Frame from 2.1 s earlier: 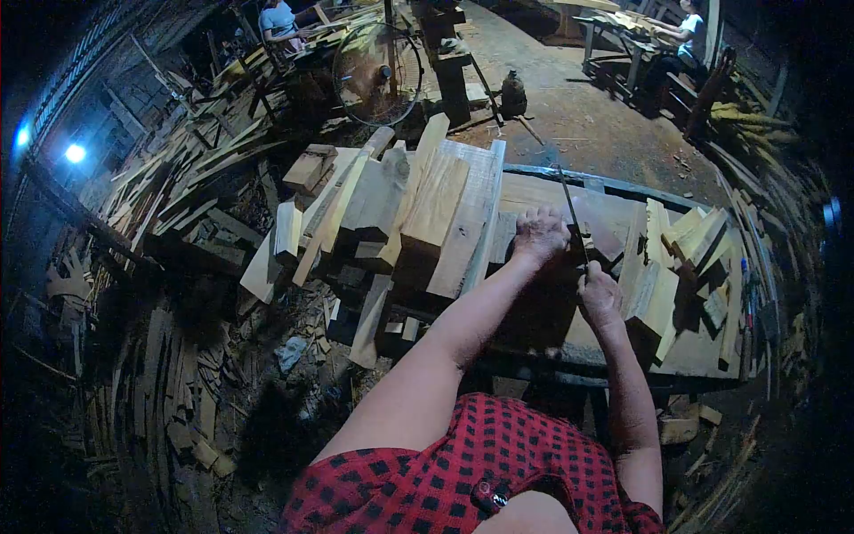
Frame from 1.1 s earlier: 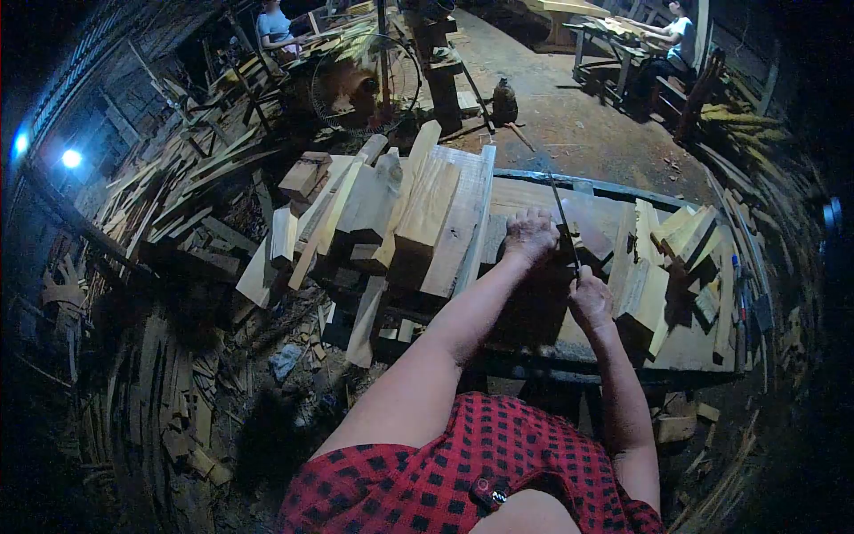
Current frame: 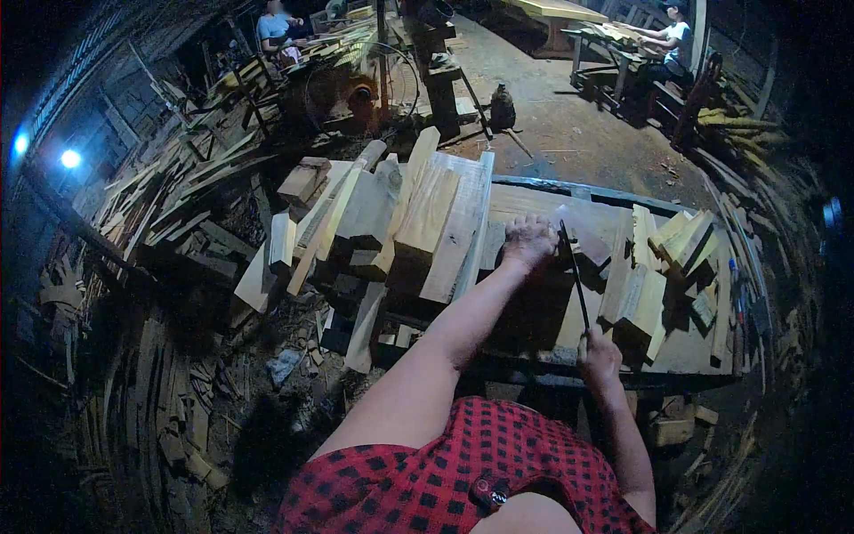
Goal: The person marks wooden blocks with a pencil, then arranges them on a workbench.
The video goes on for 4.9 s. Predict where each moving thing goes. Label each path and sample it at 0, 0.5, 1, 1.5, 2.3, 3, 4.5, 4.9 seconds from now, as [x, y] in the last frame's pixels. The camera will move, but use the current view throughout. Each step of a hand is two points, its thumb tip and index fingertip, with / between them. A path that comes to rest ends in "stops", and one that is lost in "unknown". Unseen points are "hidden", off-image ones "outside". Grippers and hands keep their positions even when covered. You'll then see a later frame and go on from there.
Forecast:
narrow hand saw: [579, 291] [560, 225] [581, 288] [580, 275] [574, 266] [579, 309] [578, 271] [562, 224]
right hand: [584, 337]/[589, 336] [571, 272]/[578, 273] [585, 338]/[587, 331] [583, 326]/[584, 326] [577, 321]/[580, 321] [582, 360]/[586, 359] [586, 317]/[591, 320] [569, 266]/[575, 271]

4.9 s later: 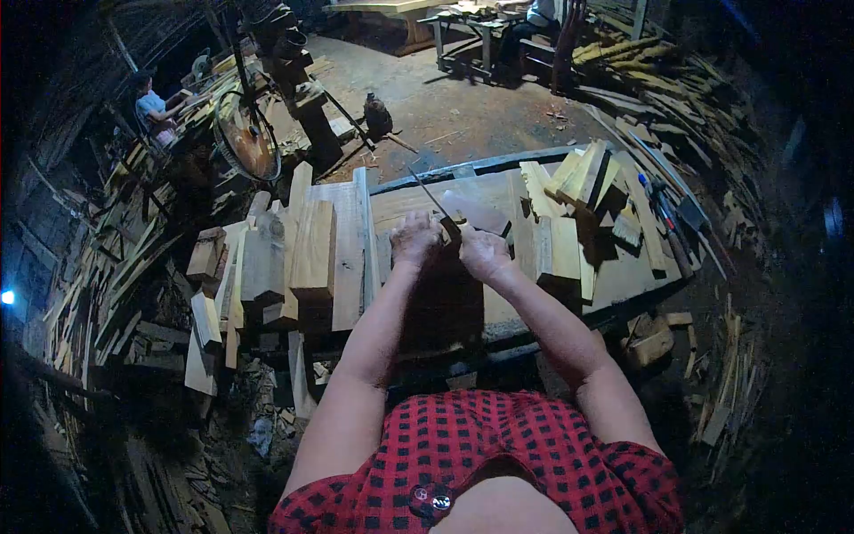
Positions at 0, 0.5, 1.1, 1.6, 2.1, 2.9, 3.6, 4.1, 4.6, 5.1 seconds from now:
narrow hand saw: [443, 211] [516, 277] [457, 221] [457, 224] [457, 220] [476, 242] [497, 239] [462, 222] [472, 239] [446, 212]
right hand: [465, 247]/[473, 250] [536, 330]/[540, 328] [478, 257]/[486, 256] [484, 266]/[489, 265] [480, 269]/[485, 271] [500, 290]/[503, 293] [520, 288]/[524, 285] [484, 257]/[492, 256] [498, 274]/[499, 272] [471, 246]/[475, 247]

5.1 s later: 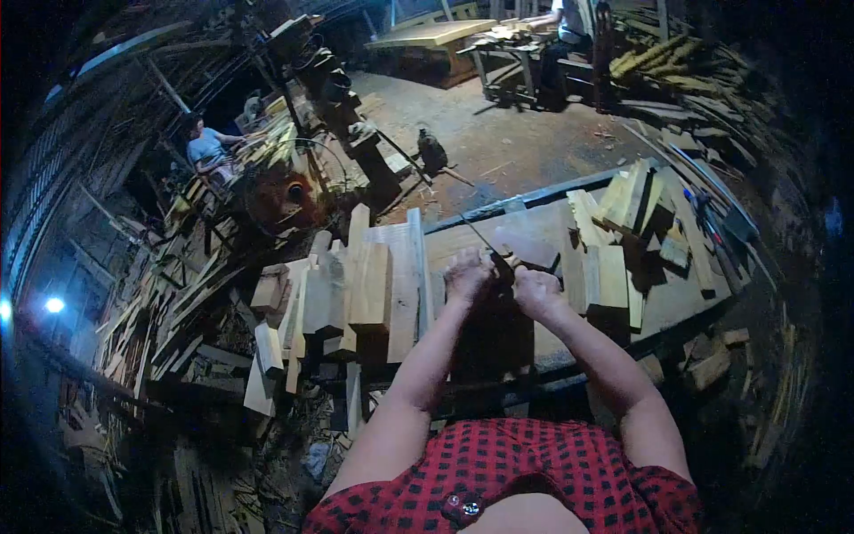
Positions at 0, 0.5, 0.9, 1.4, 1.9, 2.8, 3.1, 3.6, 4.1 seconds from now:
narrow hand saw: [494, 250] [515, 273] [508, 266] [497, 255] [547, 317] [586, 300] [585, 295] [528, 261] [502, 259]
right hand: [518, 281]/[523, 282] [543, 309]/[549, 308] [536, 303]/[542, 305] [523, 286]/[529, 287] [572, 364]/[577, 360] [592, 345]/[587, 354] [592, 342]/[587, 349] [550, 298]/[556, 304] [523, 288]/[533, 288]

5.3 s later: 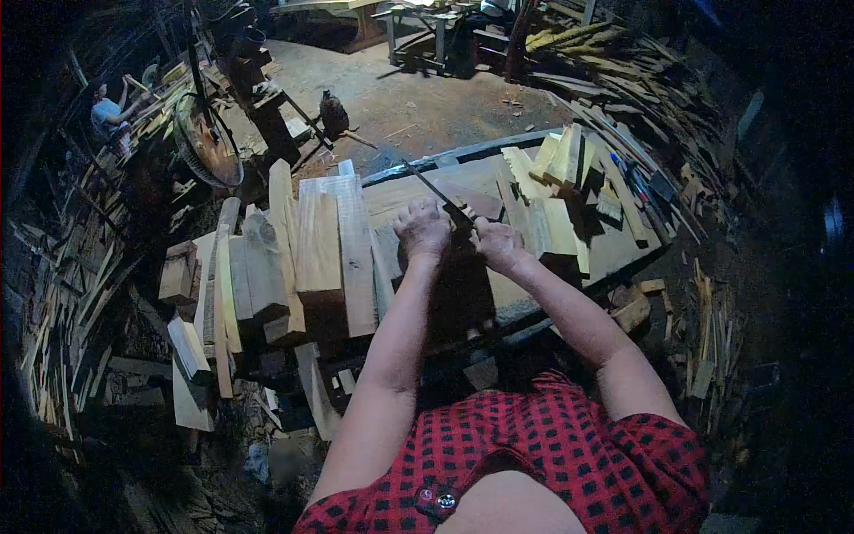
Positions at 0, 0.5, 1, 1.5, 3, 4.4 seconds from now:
narrow hand saw: [447, 202] [474, 225] [497, 246] [460, 204] [550, 236] [549, 238]
left hand: [438, 214]/[429, 208] [442, 213]/[432, 208] [443, 210]/[431, 207] [439, 213]/[428, 209] [463, 206]/[443, 204] [451, 205]/[437, 203]
right hand: [474, 231]/[481, 231] [504, 261]/[510, 261] [525, 288]/[529, 288] [480, 235]/[484, 237] [557, 277]/[555, 286] [558, 277]/[553, 286]

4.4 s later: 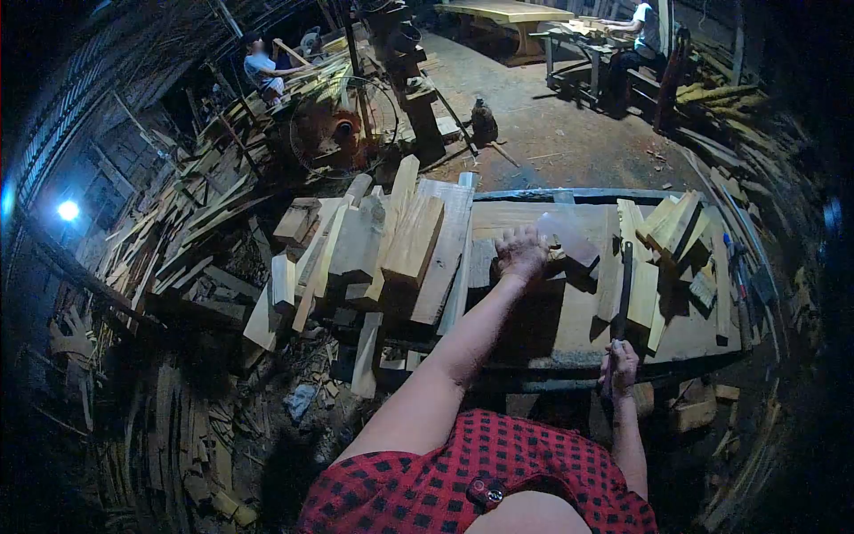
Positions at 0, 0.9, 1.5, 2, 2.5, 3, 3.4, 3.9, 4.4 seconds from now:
narrow hand saw: [624, 300] [623, 299] [557, 245] [554, 251] [550, 245] [569, 286] [546, 237] [543, 233] [566, 276]
right hand: [618, 342]/[611, 349] [619, 339]/[611, 347] [569, 280]/[575, 284] [568, 291]/[574, 293] [564, 278]/[569, 280] [584, 333]/[588, 337] [561, 276]/[565, 279] [556, 277]/[561, 280] [579, 318]/[583, 320]

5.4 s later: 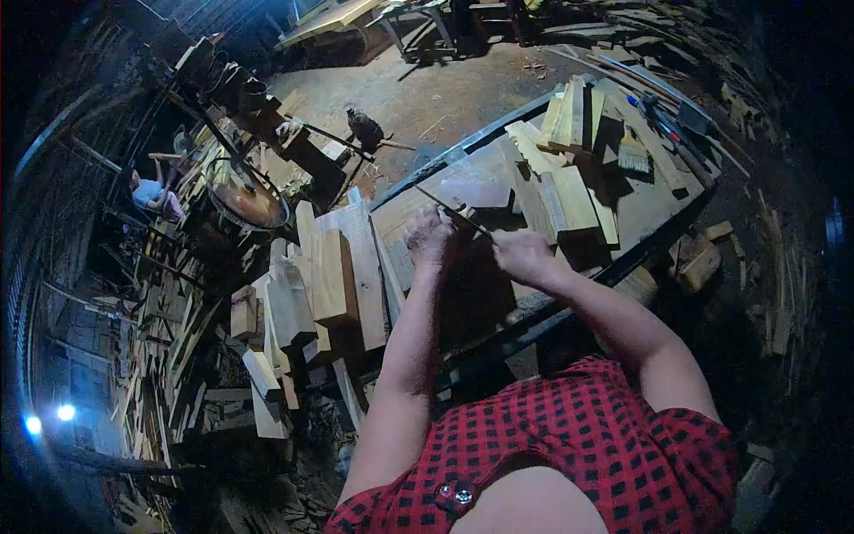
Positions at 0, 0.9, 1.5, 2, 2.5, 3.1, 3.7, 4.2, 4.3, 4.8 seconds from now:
narrow hand saw: [462, 216] [473, 225] [534, 248] [456, 204] [456, 213] [456, 212] [463, 215] [493, 240] [477, 227] [495, 241]
right hand: [498, 247]/[504, 246] [510, 256]/[516, 253] [574, 290]/[575, 282] [490, 235]/[500, 234] [485, 240]/[494, 237] [492, 240]/[495, 236] [497, 243]/[503, 240] [534, 277]/[539, 275] [517, 265]/[521, 259] [533, 278]/[539, 276]

